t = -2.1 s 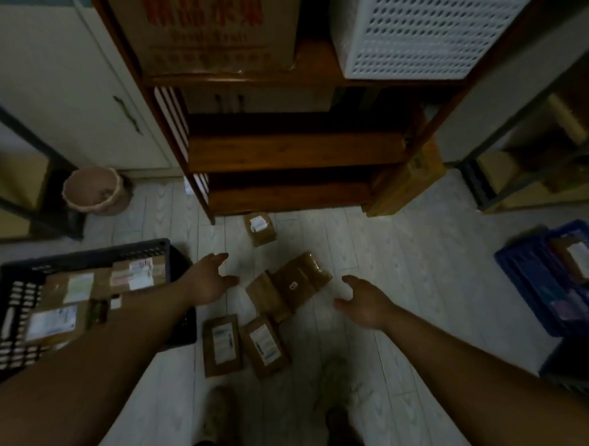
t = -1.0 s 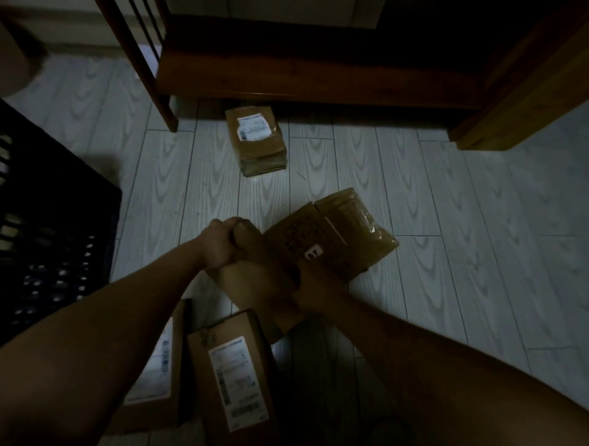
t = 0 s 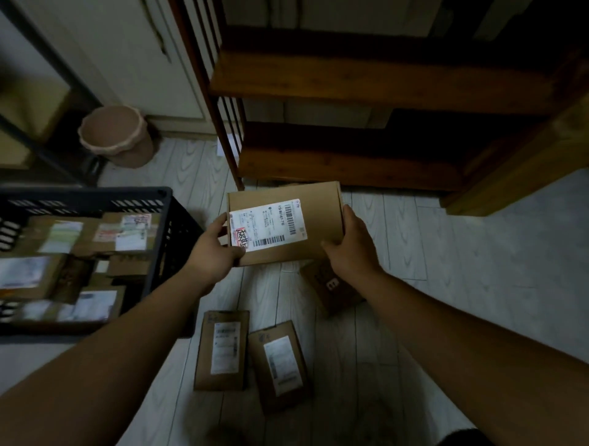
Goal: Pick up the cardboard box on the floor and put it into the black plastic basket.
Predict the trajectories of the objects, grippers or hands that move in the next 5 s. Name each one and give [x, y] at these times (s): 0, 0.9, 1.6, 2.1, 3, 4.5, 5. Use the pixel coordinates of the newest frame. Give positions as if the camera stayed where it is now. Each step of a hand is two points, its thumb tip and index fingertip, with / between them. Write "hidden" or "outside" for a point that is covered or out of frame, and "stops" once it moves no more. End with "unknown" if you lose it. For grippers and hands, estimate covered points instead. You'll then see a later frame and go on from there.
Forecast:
flat cardboard box with red-stamped label: [285, 223] hidden hidden outside [39, 232] [49, 234] [49, 234]

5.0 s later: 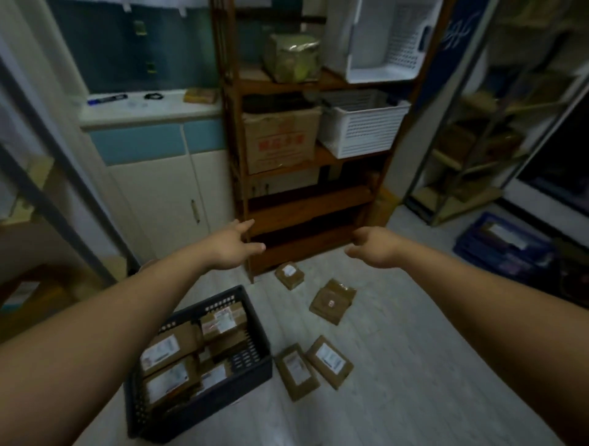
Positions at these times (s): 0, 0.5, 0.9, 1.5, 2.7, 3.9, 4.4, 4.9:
printed cardboard box with blue-and-white label: [329, 305] [329, 305] [329, 305] [329, 305] [323, 298] [332, 196] [238, 249] [188, 266]
left hand: [266, 242]/[253, 217] [402, 245]/[378, 223] [378, 232]/[358, 226] [350, 255]/[331, 255] [321, 295]/[312, 292] [331, 173]/[316, 187] [231, 266]/[194, 244] [176, 276]/[142, 259]
right hand: [341, 247]/[352, 231] [469, 248]/[471, 230] [426, 232]/[428, 219] [387, 243]/[385, 242] [339, 285]/[338, 284] [376, 173]/[367, 152] [283, 241]/[278, 212] [213, 253]/[207, 226]

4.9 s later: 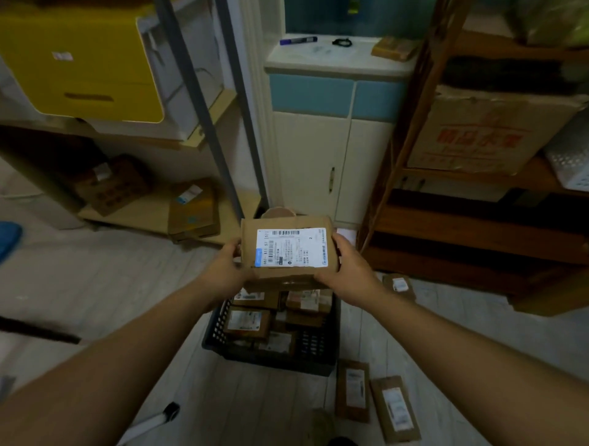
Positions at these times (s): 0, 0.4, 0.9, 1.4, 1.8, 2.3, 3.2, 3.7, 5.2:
printed cardboard box with blue-and-white label: [289, 252] [287, 266] [296, 323] [298, 329] [300, 325] [297, 324] [301, 329] stops
left hand: [263, 272]/[245, 233] [267, 280]/[265, 253] [275, 329]/[276, 310] [288, 335]/[285, 319] [289, 333]/[285, 314] [283, 321]/[279, 303] [378, 348]/[380, 293] [583, 439]/[557, 359] [399, 422]/[395, 423]
right hand: [312, 267]/[321, 229] [295, 280]/[307, 249] [305, 332]/[313, 313] [300, 336]/[309, 323] [301, 335]/[315, 318] [303, 326]/[313, 311] outside/[572, 434] outside [405, 424]/[405, 407]

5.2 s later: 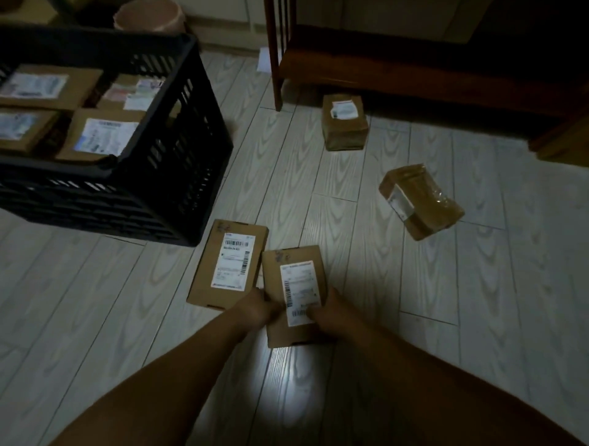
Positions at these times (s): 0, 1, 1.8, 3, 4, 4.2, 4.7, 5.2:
flat cardboard box with white label: [296, 294] [304, 287] hidden hidden [116, 82] [127, 81] [124, 77] [124, 77]
left hand: [285, 305]/[281, 308] [287, 294]/[285, 267] unknown
right hand: [305, 312]/[316, 290] [320, 298]/[328, 288] unknown

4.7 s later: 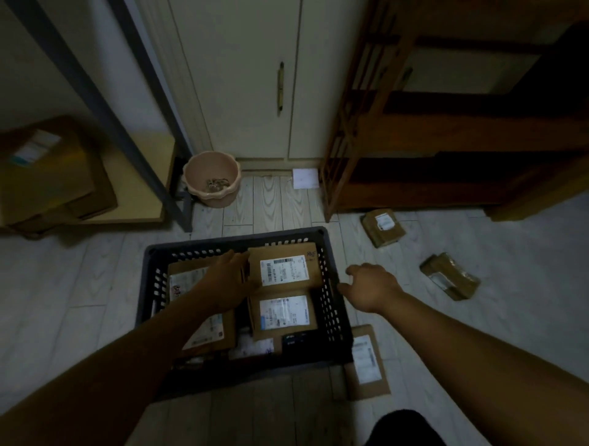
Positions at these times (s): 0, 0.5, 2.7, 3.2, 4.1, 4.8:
cardboard box wrapped in shiny tape: [450, 276] [450, 276] [460, 271] outside hidden hidden
left hand: [260, 280]/[247, 250] [529, 264]/[448, 183] [449, 265]/[447, 262] outside/[576, 190] unknown
right hand: [336, 282]/[348, 272] outside [479, 285]/[473, 279] outside unknown

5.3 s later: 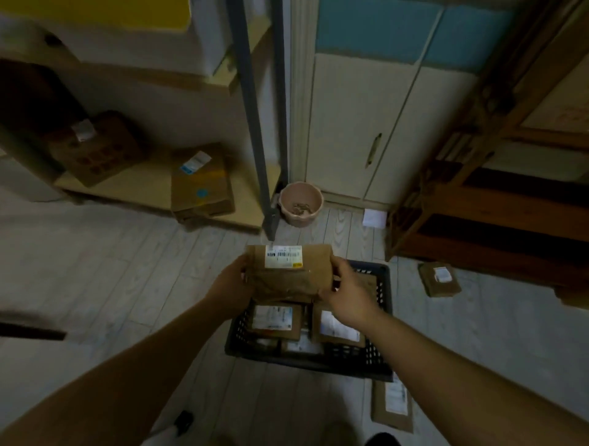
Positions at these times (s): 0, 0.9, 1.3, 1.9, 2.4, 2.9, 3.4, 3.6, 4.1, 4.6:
cardboard box wrapped in shiny tape: [289, 271] [280, 270] [277, 274] stops
flat cardboard box with white label: [393, 401] [393, 401] [393, 401] [393, 401] [393, 401] [393, 401] [393, 401] [393, 401] [394, 392] [379, 390]
left hand: [267, 271]/[266, 257] [268, 279]/[262, 261] [267, 281]/[257, 258] [437, 316]/[404, 256] outside outside outside/[551, 238] [548, 296]/[502, 290] [416, 393]/[400, 388] [391, 404]/[384, 404]
right hand: [313, 287]/[322, 253] [294, 284]/[300, 267] [309, 284]/[319, 274] outside outside outside outside outside [438, 354]/[432, 339] [414, 381]/[406, 360]

